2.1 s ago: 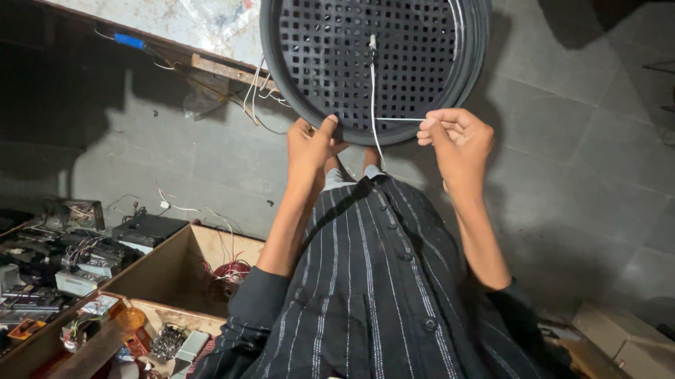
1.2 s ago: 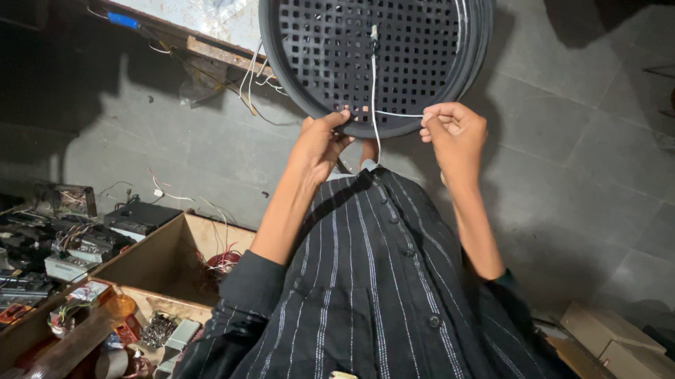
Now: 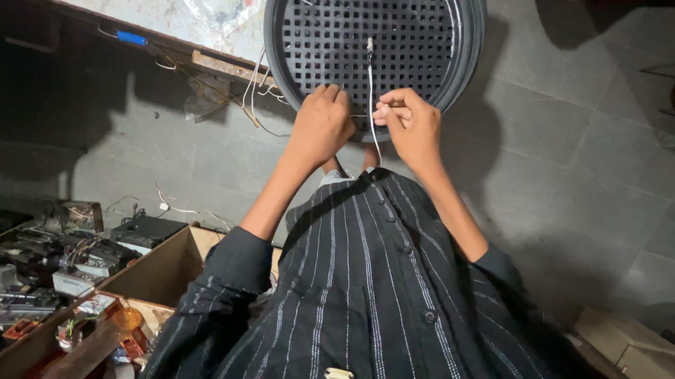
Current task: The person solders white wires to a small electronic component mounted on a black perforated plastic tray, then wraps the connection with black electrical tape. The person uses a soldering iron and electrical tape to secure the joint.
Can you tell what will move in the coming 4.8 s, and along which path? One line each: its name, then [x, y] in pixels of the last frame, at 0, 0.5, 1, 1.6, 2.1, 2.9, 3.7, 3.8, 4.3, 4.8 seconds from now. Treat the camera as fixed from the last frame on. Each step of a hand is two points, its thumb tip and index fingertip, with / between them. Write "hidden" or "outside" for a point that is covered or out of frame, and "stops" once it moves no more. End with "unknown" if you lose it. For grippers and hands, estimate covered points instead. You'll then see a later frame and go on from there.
white zip tie: [364, 116] [372, 106] [375, 105] [375, 106] [375, 104] [374, 105] [375, 101] [378, 104] [394, 97] [358, 98]
left hand: [344, 118]/[341, 109] [367, 101]/[363, 96] [369, 104]/[368, 99] [369, 104]/[368, 100] [369, 107]/[368, 100] [368, 110]/[368, 100] [371, 109]/[369, 97] [371, 112]/[369, 99] [360, 107]/[327, 95] [364, 101]/[348, 97]
right hand: [384, 109]/[383, 101] [381, 104]/[384, 97] [382, 106]/[384, 98] [380, 106]/[381, 99] [381, 105]/[381, 98] [381, 106]/[379, 99] [381, 105]/[382, 96] [386, 105]/[389, 97] [404, 93]/[395, 81] [364, 92]/[358, 85]

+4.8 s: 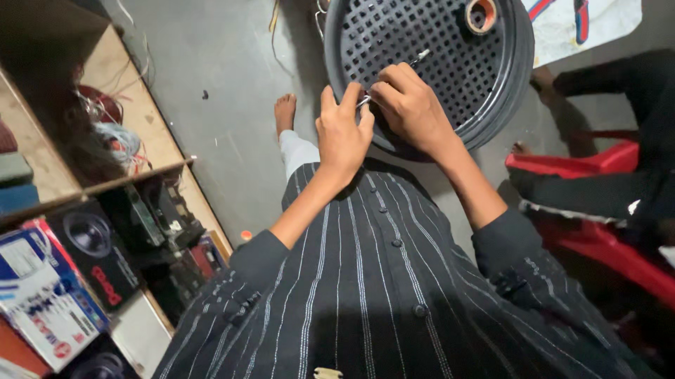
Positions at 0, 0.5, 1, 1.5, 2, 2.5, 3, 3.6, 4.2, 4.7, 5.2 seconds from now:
white zip tie: [366, 99] [369, 101] [371, 97] [366, 101] [356, 108] [352, 113] [344, 117] [353, 110] [487, 147] stops
red and blue wire cutters: [565, 13] [565, 13] [565, 13] [565, 13] [565, 13] [565, 13] [565, 13] [565, 13] [565, 13] [565, 13] outside
left hand: [366, 106]/[360, 89] [368, 101]/[363, 94] [368, 103]/[362, 98] [369, 103]/[362, 101] [366, 102]/[359, 100] [366, 103]/[358, 102] [363, 101]/[356, 99] [361, 103]/[354, 102] [414, 102]/[407, 86] [446, 86]/[443, 83] [437, 106]/[433, 99]
right hand: [376, 100]/[378, 91] [381, 105]/[376, 91] [381, 111]/[375, 100] [378, 91]/[380, 87] [382, 87]/[379, 87] [368, 62]/[366, 65] [377, 68]/[383, 70] [364, 59]/[372, 58] [511, 50]/[510, 55] [613, 32]/[637, 22] outside

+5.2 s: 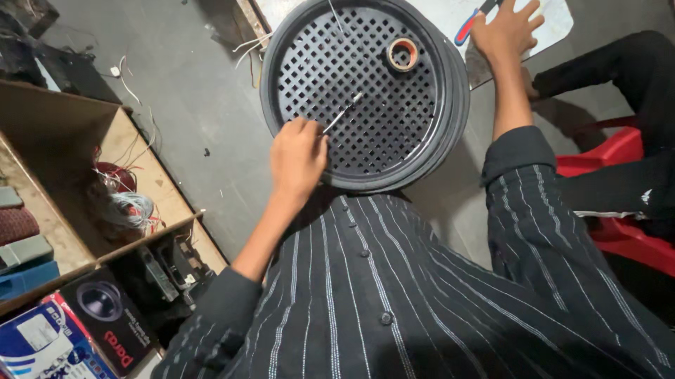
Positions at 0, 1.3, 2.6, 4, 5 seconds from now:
white zip tie: [195, 177] [195, 177] [195, 177] [199, 155] [210, 164]
red and blue wire cutters: [477, 17] [438, 235] [419, 228] [325, 155] [320, 151]
left hand: [326, 139]/[319, 133] [312, 143]/[302, 139] [303, 145]/[293, 144] [280, 157]/[280, 152] [287, 168]/[289, 159]
right hand: [478, 15]/outside [426, 234]/[444, 226] [405, 228]/[424, 220] [293, 160]/[297, 154] [285, 168]/[291, 158]

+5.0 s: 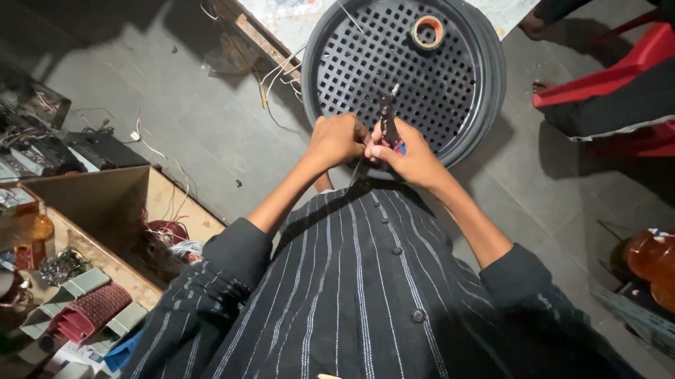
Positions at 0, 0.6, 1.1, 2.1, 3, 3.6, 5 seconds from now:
black perforated round tray: [399, 86] [399, 86] [399, 86] [399, 86] [399, 86] [380, 74] outside
white zip tie: [366, 147] [365, 143] [367, 145] [372, 139] [378, 137] hidden hidden
red and blue wire cutters: [390, 128] [389, 128] [392, 126] [396, 134] [391, 132] [477, 54] [543, 2]
left hand: [368, 155]/[365, 147] [375, 159]/[365, 146] [373, 154]/[368, 146] [367, 126]/[360, 124] [365, 121]/[362, 120] [341, 151]/[325, 148] outside
right hand: [374, 152]/[377, 140] [374, 149]/[381, 132] [377, 148]/[383, 131] [423, 144]/[404, 115] [414, 135]/[404, 121] [467, 65]/[488, 44] outside

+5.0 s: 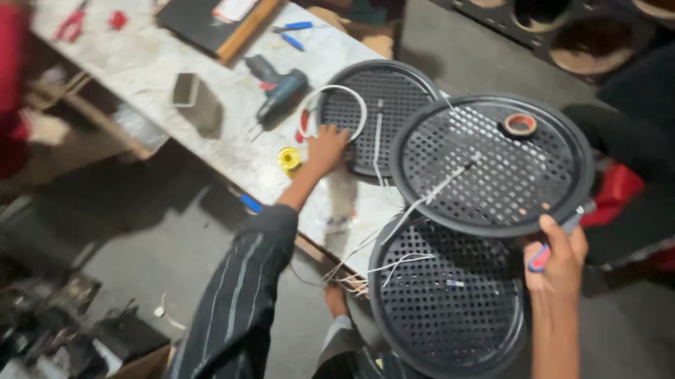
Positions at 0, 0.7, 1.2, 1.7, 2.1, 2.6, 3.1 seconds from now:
black perforated round tray: [489, 164] [418, 153] [406, 133] [380, 175] stops
red and blue wire cutters: [556, 240] [496, 193] [483, 147] [509, 162] [516, 281] [514, 260] [466, 245]
electrical tape roll with orange core: [519, 125] [519, 125] [519, 125] [519, 125] [419, 128] [386, 199] [340, 298]
coil of white wire: [332, 113] [284, 57] [267, 96] hidden hidden hidden hidden
left hand: [341, 147]/[339, 137] [289, 84]/[290, 76] [317, 93]/[315, 84] [344, 102]/[347, 93] [395, 137]/[414, 120] [376, 232]/[385, 204] [357, 299]/[361, 280]
right hand: [539, 221]/[544, 198] [489, 179]/[481, 167] [470, 155]/[474, 145] [491, 170]/[504, 159] [491, 282]/[499, 270] [499, 266]/[514, 252] [489, 276]/[509, 262]

